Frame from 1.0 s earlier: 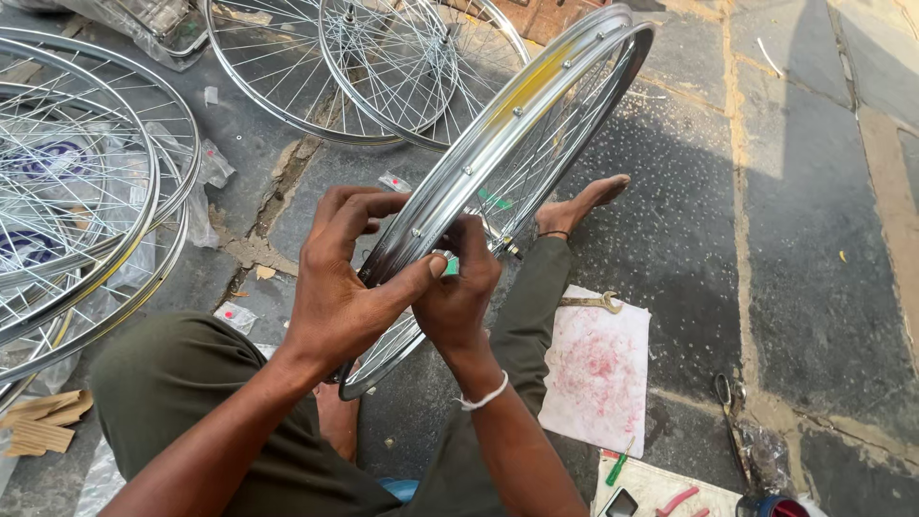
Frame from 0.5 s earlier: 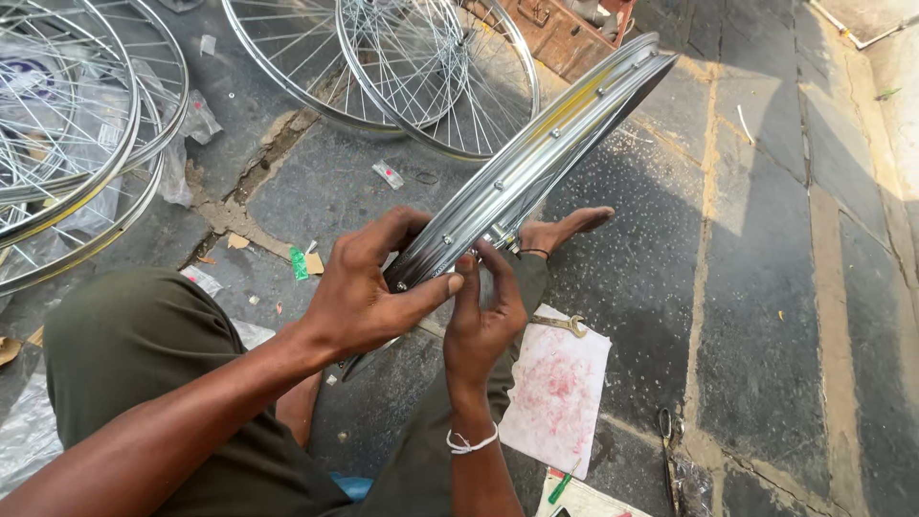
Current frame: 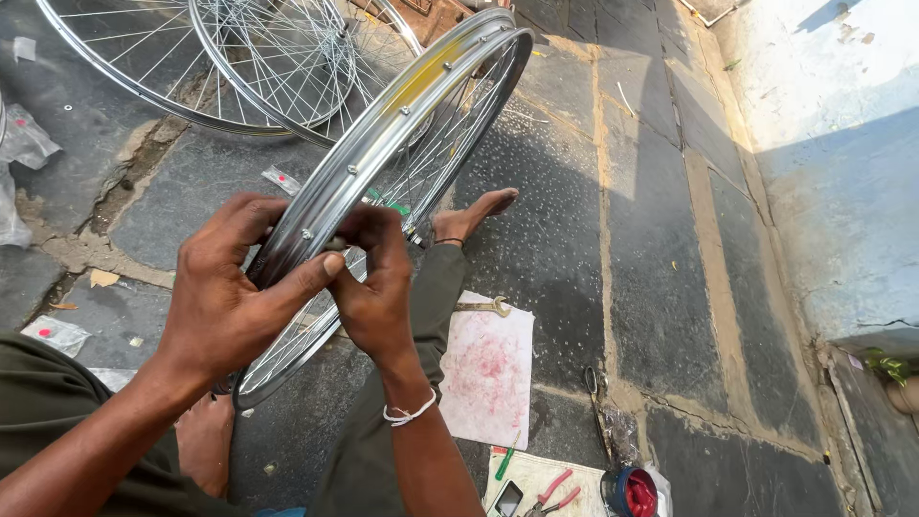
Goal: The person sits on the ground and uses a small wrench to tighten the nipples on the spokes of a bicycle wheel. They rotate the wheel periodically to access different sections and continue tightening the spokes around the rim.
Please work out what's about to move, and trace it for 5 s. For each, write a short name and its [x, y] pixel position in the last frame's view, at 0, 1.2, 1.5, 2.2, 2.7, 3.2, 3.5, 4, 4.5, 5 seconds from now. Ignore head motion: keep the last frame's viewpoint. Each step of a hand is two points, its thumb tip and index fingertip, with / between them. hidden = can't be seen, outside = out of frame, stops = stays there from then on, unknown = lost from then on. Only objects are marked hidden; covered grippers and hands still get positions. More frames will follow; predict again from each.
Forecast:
chrome bicycle wheel with yellow sticker: [388, 208] [383, 200] [388, 200] [427, 216] [423, 214] [417, 205] [404, 204] [400, 208] [391, 216] [401, 210]
small round metal spoke wrench: [339, 243] hidden hidden [360, 248] [353, 242] [346, 237] hidden hidden hidden hidden
left hand: [335, 266]/[307, 220] [355, 265]/[343, 225] [357, 262]/[339, 228] [356, 259]/[338, 177] [334, 259]/[308, 214] [356, 257]/[322, 208] [351, 251]/[320, 209] [361, 255]/[333, 202] [356, 262]/[343, 219] [357, 262]/[331, 210]
right hand: [316, 254]/[337, 226] [337, 255]/[365, 237] [342, 246]/[365, 233] [354, 266]/[358, 241] [345, 257]/[339, 220] [328, 240]/[348, 209] [329, 234]/[338, 213] [328, 243]/[366, 207] [331, 236]/[357, 225] [341, 241]/[367, 217]

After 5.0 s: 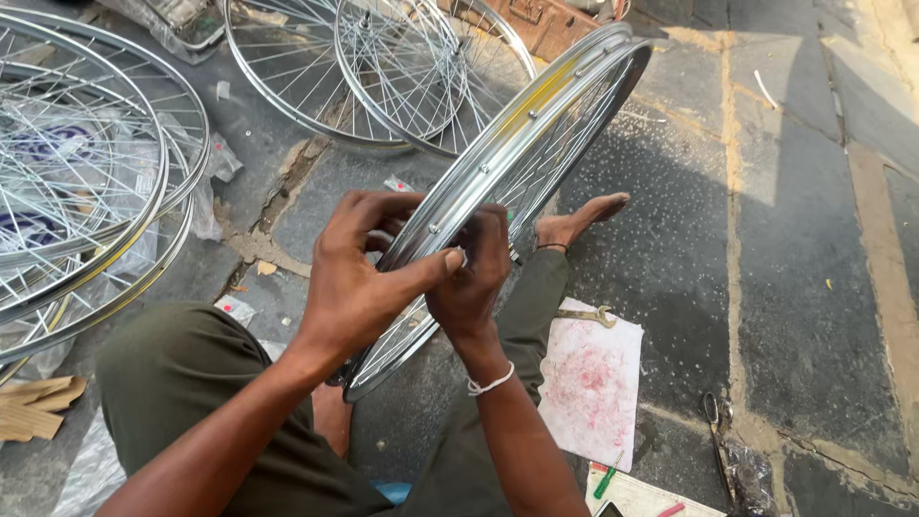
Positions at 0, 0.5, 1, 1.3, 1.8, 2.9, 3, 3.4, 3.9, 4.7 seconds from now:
chrome bicycle wheel with yellow sticker: [492, 213] [492, 212] [509, 207] [509, 203] [491, 196] [506, 200] [506, 198] [518, 198] [521, 211] [533, 220]
small round metal spoke wrench: hidden [474, 233] [446, 240] [447, 238] hidden hidden hidden hidden hidden hidden
left hand: [446, 262]/[426, 211] [446, 243]/[428, 185] [444, 261]/[426, 225] [448, 247]/[419, 218] [458, 244]/[448, 208] [462, 262]/[447, 214] [465, 263]/[451, 228] [467, 264]/[448, 225] [452, 258]/[427, 232] [449, 281]/[420, 223]
right hand: [434, 240]/[460, 218] [461, 243]/[486, 225] [444, 250]/[449, 234] [431, 239]/[459, 208] [440, 238]/[464, 223] [451, 244]/[481, 235] [445, 250]/[474, 233] [454, 235]/[480, 235] [453, 240]/[471, 217] [451, 272]/[447, 227]

